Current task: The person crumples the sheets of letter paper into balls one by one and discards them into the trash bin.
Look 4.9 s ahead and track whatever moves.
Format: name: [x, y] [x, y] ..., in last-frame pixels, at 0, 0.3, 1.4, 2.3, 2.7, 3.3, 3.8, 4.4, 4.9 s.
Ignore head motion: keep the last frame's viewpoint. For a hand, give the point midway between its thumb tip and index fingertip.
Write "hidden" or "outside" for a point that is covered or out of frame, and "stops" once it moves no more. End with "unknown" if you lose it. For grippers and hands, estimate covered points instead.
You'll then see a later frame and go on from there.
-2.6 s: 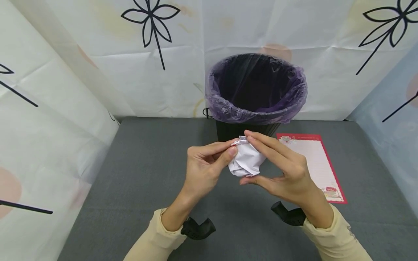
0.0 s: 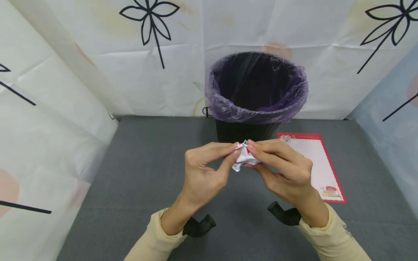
crumpled white paper ball: [244, 155] [248, 155] [251, 165] [247, 164] [248, 168] [242, 164] [243, 153] [246, 156] [247, 163]
left hand: [240, 151] [239, 156] [240, 170] [237, 164] [236, 165] [226, 148] [232, 146] [242, 158] [246, 162]
right hand: [249, 157] [251, 156] [254, 170] [255, 170] [255, 179] [248, 173] [249, 161] [253, 166] [256, 167]

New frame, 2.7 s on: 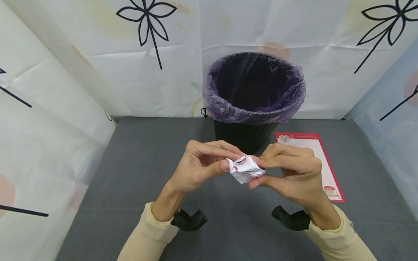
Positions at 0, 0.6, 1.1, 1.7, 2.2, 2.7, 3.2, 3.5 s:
crumpled white paper ball: [246, 169] [240, 165] [241, 154] [244, 157] [245, 163] [245, 162] [251, 106] [258, 56]
left hand: [234, 166] [223, 149] [230, 147] [240, 159] [244, 163] [244, 159] [246, 108] [254, 57]
right hand: [253, 180] [246, 174] [247, 162] [251, 167] [254, 168] [254, 165] [258, 112] [263, 62]

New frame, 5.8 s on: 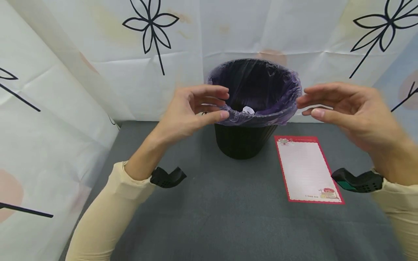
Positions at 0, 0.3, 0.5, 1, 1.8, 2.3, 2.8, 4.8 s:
left hand: [226, 104] [228, 136] [236, 153] [255, 172] [275, 175] [281, 171] [285, 171] [276, 166]
right hand: [311, 104] [306, 136] [304, 149] [309, 165] [326, 170] stops

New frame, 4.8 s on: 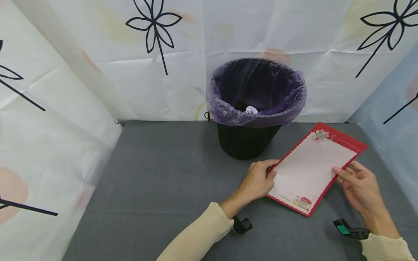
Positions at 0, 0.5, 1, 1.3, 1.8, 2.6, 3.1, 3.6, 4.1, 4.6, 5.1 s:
red-bordered letter paper sheet: [312, 169] [287, 169] [269, 159] [264, 150] [255, 138] [255, 135] [258, 137] [256, 140] [251, 145] [247, 147] [247, 145]
left hand: [279, 167] [254, 162] [229, 156] [210, 151] [197, 144] [192, 138] [196, 140] [199, 142] [202, 144] [203, 142] [200, 139]

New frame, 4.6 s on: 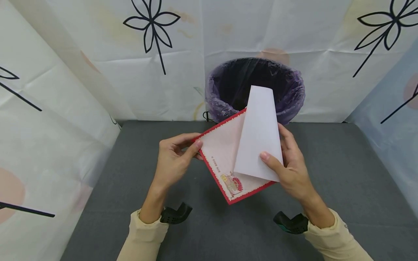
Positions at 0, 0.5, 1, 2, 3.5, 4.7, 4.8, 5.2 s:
left hand: [203, 142] [199, 139] [225, 149] [235, 151] [234, 155] [232, 153] [232, 153] [233, 150]
right hand: [268, 139] [267, 136] [264, 136] [261, 134] [256, 143] [254, 150] [253, 149] [253, 145]

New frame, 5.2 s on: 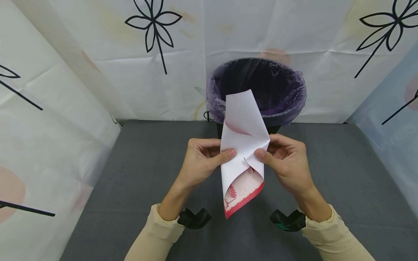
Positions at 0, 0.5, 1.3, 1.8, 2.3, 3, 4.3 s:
red-bordered letter paper sheet: [243, 149] [249, 142] [244, 135] [241, 130] [242, 131] [249, 133] [265, 122]
left hand: [234, 150] [236, 155] [239, 146] [240, 144] [242, 145] [244, 148] [233, 141]
right hand: [255, 145] [258, 141] [260, 147] [251, 153] [254, 148] [256, 150] [259, 137]

